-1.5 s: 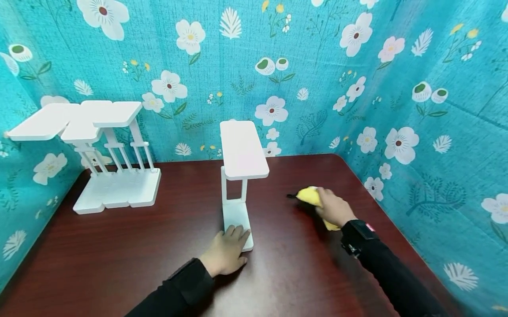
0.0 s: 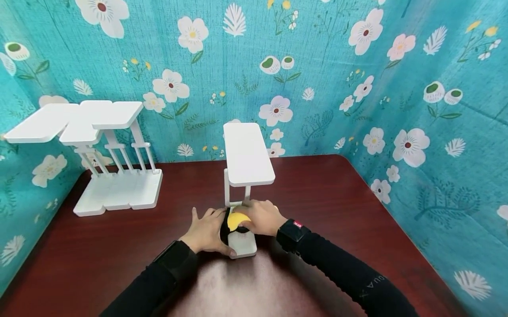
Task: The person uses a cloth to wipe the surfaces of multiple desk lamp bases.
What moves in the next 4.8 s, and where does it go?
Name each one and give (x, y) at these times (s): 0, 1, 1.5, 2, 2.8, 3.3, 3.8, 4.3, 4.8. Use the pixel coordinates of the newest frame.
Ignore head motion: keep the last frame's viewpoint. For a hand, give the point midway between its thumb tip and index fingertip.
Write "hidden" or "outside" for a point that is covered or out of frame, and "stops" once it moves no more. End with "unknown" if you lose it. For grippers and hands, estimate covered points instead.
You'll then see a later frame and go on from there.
yellow and black cloth: (237, 221) (248, 248) (245, 216) (261, 224) (266, 246) (259, 213) (261, 267) (241, 268) (248, 258)
right hand: (237, 222) (246, 245) (246, 217) (260, 226) (267, 243) (258, 212) (260, 265) (241, 267) (250, 254)

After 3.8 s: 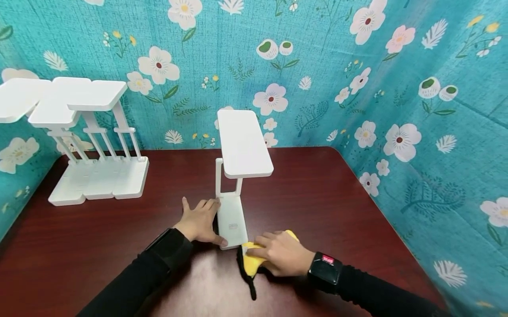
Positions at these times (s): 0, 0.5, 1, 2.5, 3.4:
yellow and black cloth: (253, 261) (233, 262) (240, 252) (244, 243) (252, 247)
right hand: (252, 258) (233, 261) (243, 248) (243, 239) (251, 247)

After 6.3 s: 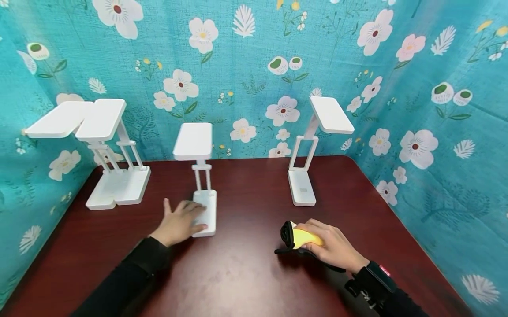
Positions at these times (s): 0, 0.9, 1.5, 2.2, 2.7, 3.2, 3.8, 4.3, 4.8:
yellow and black cloth: (301, 237) (251, 223) (251, 253) (244, 251) (237, 241) (246, 234) (256, 259) (262, 205) (267, 249)
small white desk lamp: (201, 166) (246, 181) stops
left hand: (204, 217) (234, 235) stops
right hand: (298, 239) (253, 222) (251, 250) (244, 248) (238, 239) (247, 235) (256, 256) (262, 205) (266, 246)

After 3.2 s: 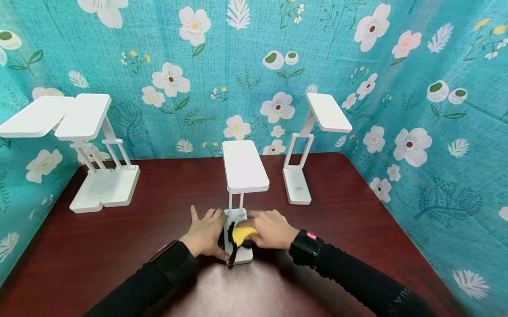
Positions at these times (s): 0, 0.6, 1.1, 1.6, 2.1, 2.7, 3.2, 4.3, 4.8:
yellow and black cloth: (241, 235) (252, 261) (257, 205) (263, 250) (255, 213) (269, 277) (234, 278) (263, 274) (246, 256)
right hand: (243, 236) (252, 258) (258, 205) (263, 247) (255, 215) (268, 272) (239, 275) (263, 272) (248, 251)

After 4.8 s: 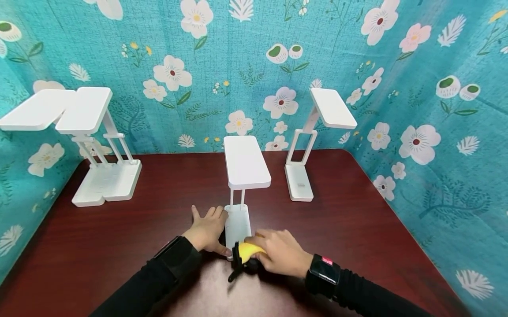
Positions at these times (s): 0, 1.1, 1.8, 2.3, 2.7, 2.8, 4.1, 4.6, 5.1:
yellow and black cloth: (248, 253) (236, 221) (240, 248) (245, 235) (246, 237) (245, 229) (280, 280) (283, 282) (268, 283)
small white desk lamp: (244, 181) (243, 182) (243, 183) (243, 182) (243, 182) (242, 182) (262, 145) (266, 140) (265, 138)
left hand: (228, 236) (227, 235) (227, 238) (228, 238) (228, 237) (228, 237) (251, 191) (255, 183) unknown
right hand: (249, 248) (240, 222) (242, 243) (246, 234) (247, 235) (247, 228) (275, 289) (280, 291) (266, 292)

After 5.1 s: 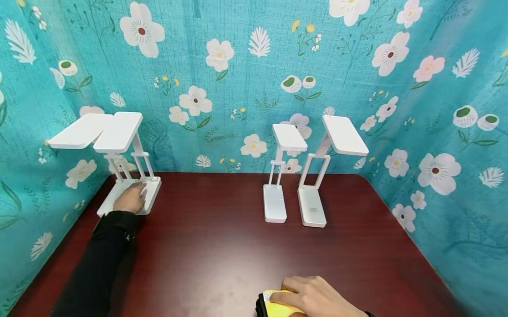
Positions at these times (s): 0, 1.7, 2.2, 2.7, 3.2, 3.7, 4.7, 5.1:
yellow and black cloth: (276, 305) (272, 307) (233, 259) (227, 267) (218, 254) (218, 284) (229, 248) (235, 277)
right hand: (273, 314) (272, 302) (235, 257) (228, 266) (220, 254) (219, 278) (232, 248) (235, 273)

